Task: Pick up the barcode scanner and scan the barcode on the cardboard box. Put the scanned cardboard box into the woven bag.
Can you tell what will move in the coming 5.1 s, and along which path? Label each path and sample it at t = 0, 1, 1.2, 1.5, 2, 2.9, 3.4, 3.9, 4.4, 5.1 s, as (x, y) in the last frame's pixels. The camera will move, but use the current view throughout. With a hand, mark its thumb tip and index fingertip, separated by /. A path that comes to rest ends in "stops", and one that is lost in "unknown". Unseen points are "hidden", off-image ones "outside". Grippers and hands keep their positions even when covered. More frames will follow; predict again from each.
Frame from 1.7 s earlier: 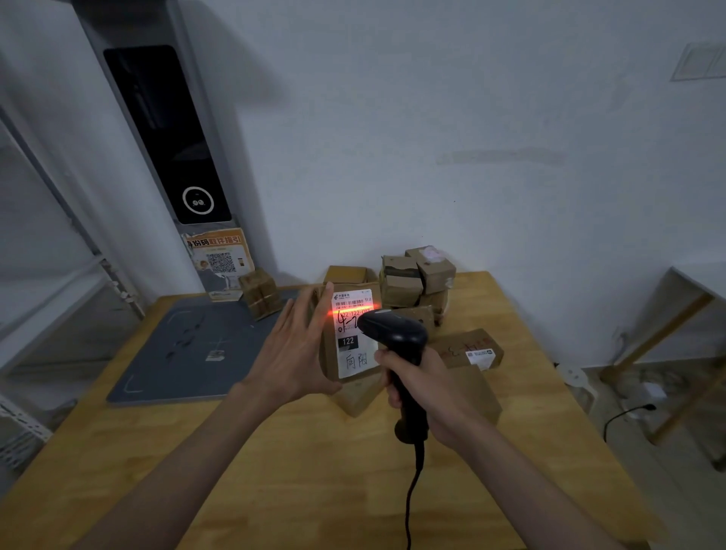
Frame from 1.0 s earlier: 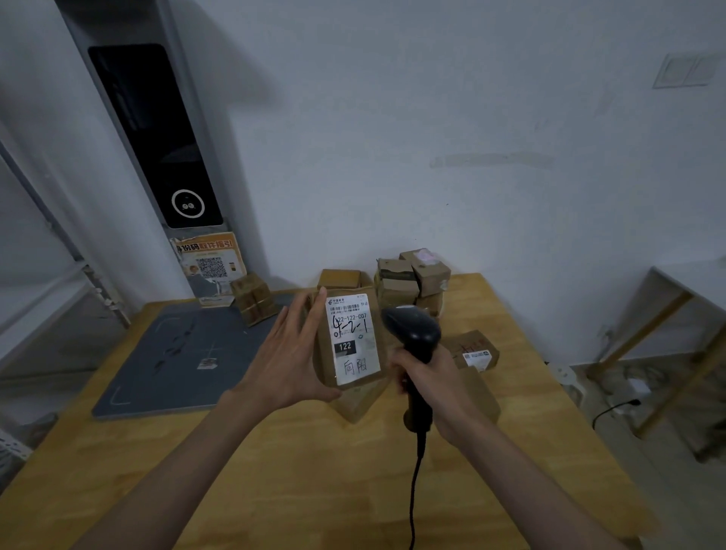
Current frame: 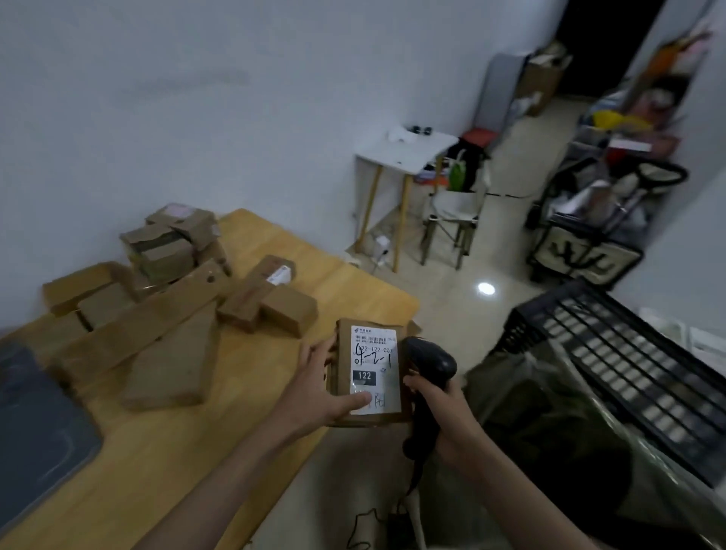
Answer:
black corded barcode scanner: (427, 391) (590, 469) (593, 479) (610, 511) (584, 458) (332, 348) (200, 341) (185, 296) (185, 302) (208, 327)
small cardboard box with 122 label: (370, 372) (547, 437) (551, 457) (569, 493) hidden hidden hidden hidden hidden hidden
long narrow cardboard box: (145, 323) (145, 323) (145, 323) (145, 323) (145, 323) (145, 323) (145, 323) (145, 323) (86, 233) (148, 280)
left hand: (370, 397)/(339, 330) (554, 447)/(529, 430) (560, 451)/(533, 443) (592, 508)/(578, 496) (515, 455)/(502, 439) (249, 409)/(231, 391) (104, 430)/(89, 416) (106, 372)/(79, 363) (118, 338)/(103, 316) (176, 358)/(166, 355)
right hand: (404, 378)/(405, 365) (569, 462)/(572, 459) (574, 472)/(578, 479) (593, 501)/(597, 505) (561, 453)/(564, 458) (303, 357)/(309, 359) (172, 353)/(175, 353) (162, 303)/(167, 305) (170, 307)/(173, 308) (191, 331)/(194, 327)

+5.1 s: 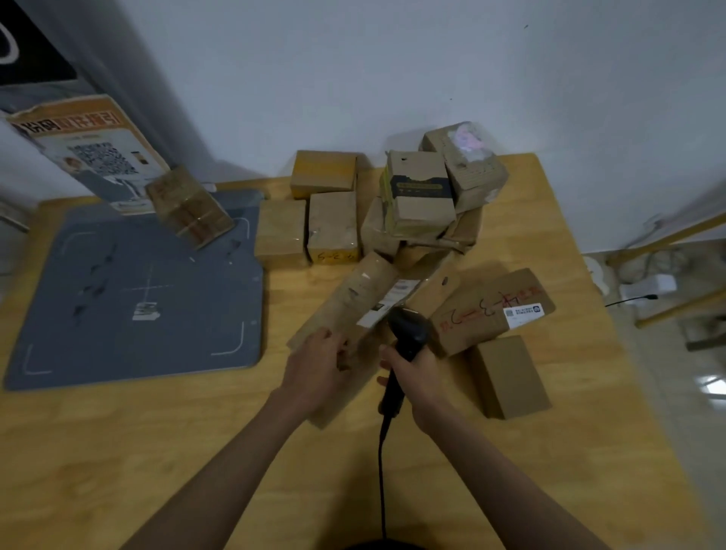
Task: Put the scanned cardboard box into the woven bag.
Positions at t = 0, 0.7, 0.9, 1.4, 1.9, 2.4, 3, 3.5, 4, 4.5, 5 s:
black corded barcode scanner: (402, 357) (387, 361) (392, 372) (402, 487) outside outside outside outside outside outside outside
long narrow cardboard box: (380, 329) (371, 343) (368, 355) (356, 429) (333, 538) (332, 531) (304, 493) (309, 500) (322, 488) outside outside
left hand: (350, 361)/(344, 347) (361, 377)/(355, 373) (372, 403)/(352, 372) (351, 489)/(333, 427) outside outside outside/(242, 516) outside/(250, 524) outside/(264, 514) outside outside
right hand: (382, 348)/(388, 343) (354, 367)/(379, 355) (359, 382)/(381, 366) (360, 497)/(379, 460) outside outside outside outside outside outside outside

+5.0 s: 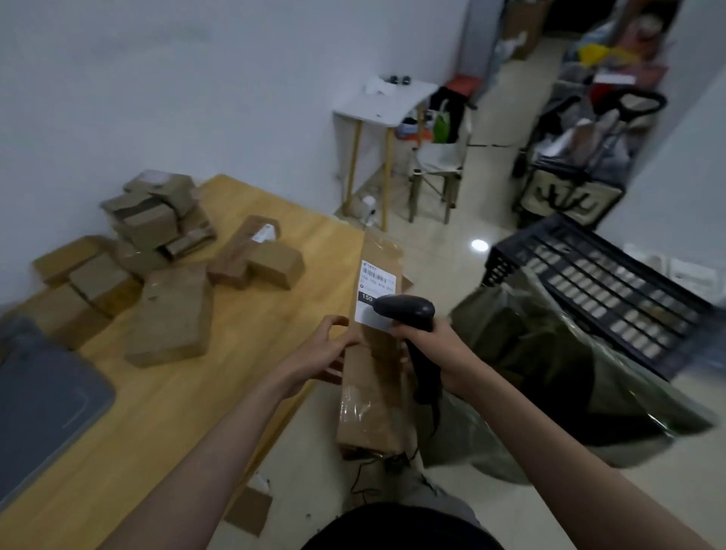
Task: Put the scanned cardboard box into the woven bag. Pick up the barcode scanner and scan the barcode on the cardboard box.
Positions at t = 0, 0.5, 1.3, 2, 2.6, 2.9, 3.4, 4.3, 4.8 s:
black corded barcode scanner: (417, 340) (536, 413) (548, 386) (534, 392) (511, 350) (453, 318) (319, 306) (206, 293) (195, 304)
long narrow cardboard box: (372, 342) (494, 409) (535, 372) (492, 371) hidden hidden hidden hidden hidden
left hand: (369, 331)/(355, 321) (488, 372)/(475, 379) (552, 351)/(513, 357) (516, 387)/(498, 376) (464, 356)/(451, 342) (390, 347)/(373, 329) (257, 361)/(242, 345) (155, 342)/(133, 335) (163, 331)/(131, 338)
right hand: (392, 329)/(392, 319) (510, 401)/(511, 392) (532, 376)/(535, 380) (517, 380)/(519, 384) (494, 344)/(493, 349) (435, 320)/(438, 321) (298, 312)/(300, 314) (188, 297)/(191, 298) (178, 307)/(178, 303)

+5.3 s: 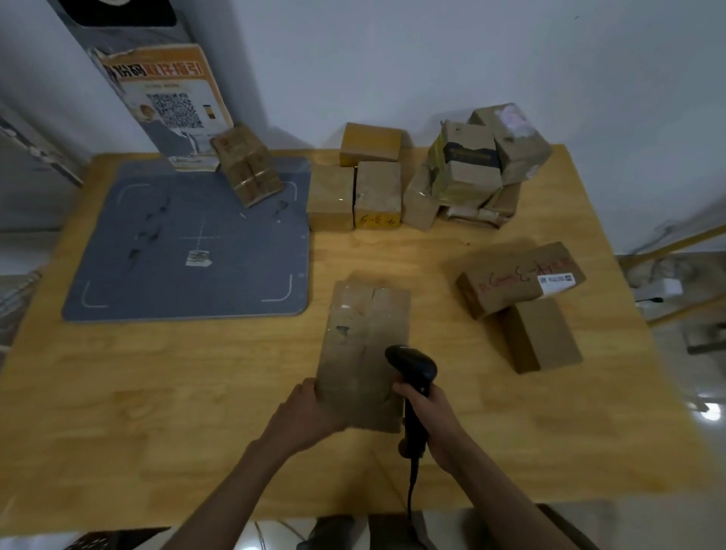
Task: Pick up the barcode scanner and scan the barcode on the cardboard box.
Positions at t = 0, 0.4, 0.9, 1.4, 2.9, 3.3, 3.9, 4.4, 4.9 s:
black corded barcode scanner: (415, 397) (413, 422) (410, 424) (340, 429) (293, 262) (227, 267) (497, 450) outside outside
wide flat cardboard box: (363, 354) (356, 380) (342, 374) (296, 367) (157, 135) (125, 118) (325, 275) outside outside
left hand: (361, 417)/(321, 381) (351, 453)/(310, 389) (375, 456)/(336, 391) (317, 453)/(266, 379) (22, 189)/outside outside (200, 350)/(217, 185) outside/(628, 493) outside
right hand: (393, 386)/(392, 381) (394, 410)/(394, 404) (389, 416)/(387, 414) (314, 430)/(317, 410) (291, 299)/(277, 321) (219, 296)/(176, 334) (428, 416)/(436, 394) outside outside

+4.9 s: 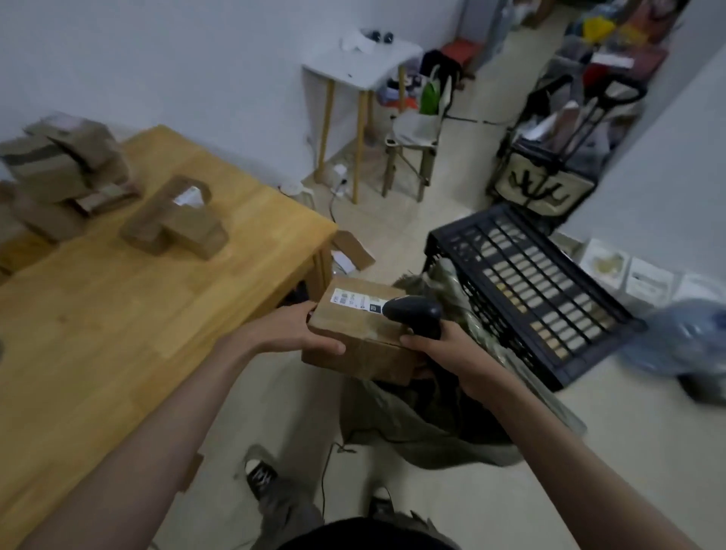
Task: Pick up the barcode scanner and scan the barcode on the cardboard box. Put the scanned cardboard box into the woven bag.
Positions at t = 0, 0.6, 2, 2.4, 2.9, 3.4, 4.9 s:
black corded barcode scanner: (429, 336) (477, 399) (406, 333) (267, 279) (91, 216) (4, 164) (37, 124)
wide flat cardboard box: (363, 328) (425, 374) (410, 403) hidden hidden hidden hidden
small cardboard box with black tape: (45, 168) (45, 168) (45, 168) (45, 168) (45, 168) (45, 168) outside
left hand: (346, 345)/(336, 311) (416, 359)/(390, 360) (350, 357)/(342, 326) (195, 316)/(180, 282) (18, 282)/outside outside outside
right hand: (400, 340)/(401, 327) (447, 393)/(452, 386) (386, 327)/(387, 325) (241, 281)/(243, 282) (53, 222)/(52, 219) outside (14, 128)/(15, 129)

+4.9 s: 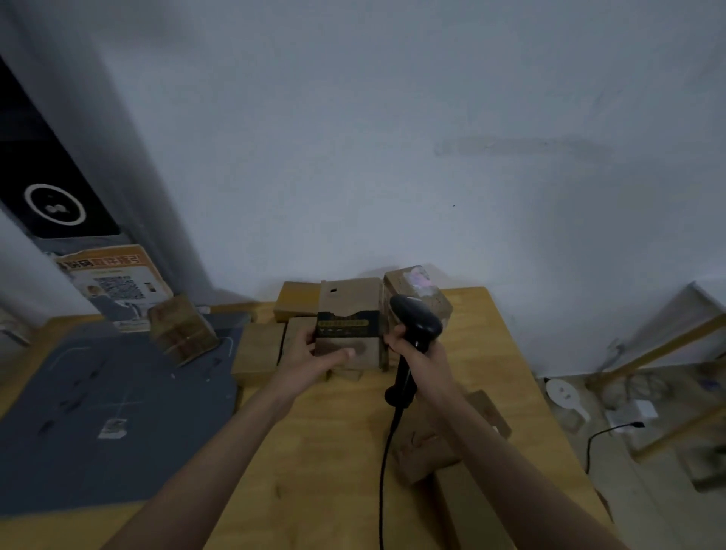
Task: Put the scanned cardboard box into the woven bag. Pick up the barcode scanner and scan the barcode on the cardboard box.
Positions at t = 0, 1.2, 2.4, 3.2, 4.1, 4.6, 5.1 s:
black corded barcode scanner: (413, 346) outside outside outside hidden hidden hidden
small cardboard box with black tape: (349, 323) (277, 533) (317, 421) (399, 479) outside outside outside
left hand: (357, 351)/(330, 327) outside/(199, 512) (318, 548)/(267, 418) outside/(351, 446) unknown
right hand: (390, 339)/(391, 341) outside/(323, 531) (418, 543)/outside outside/(459, 537) unknown

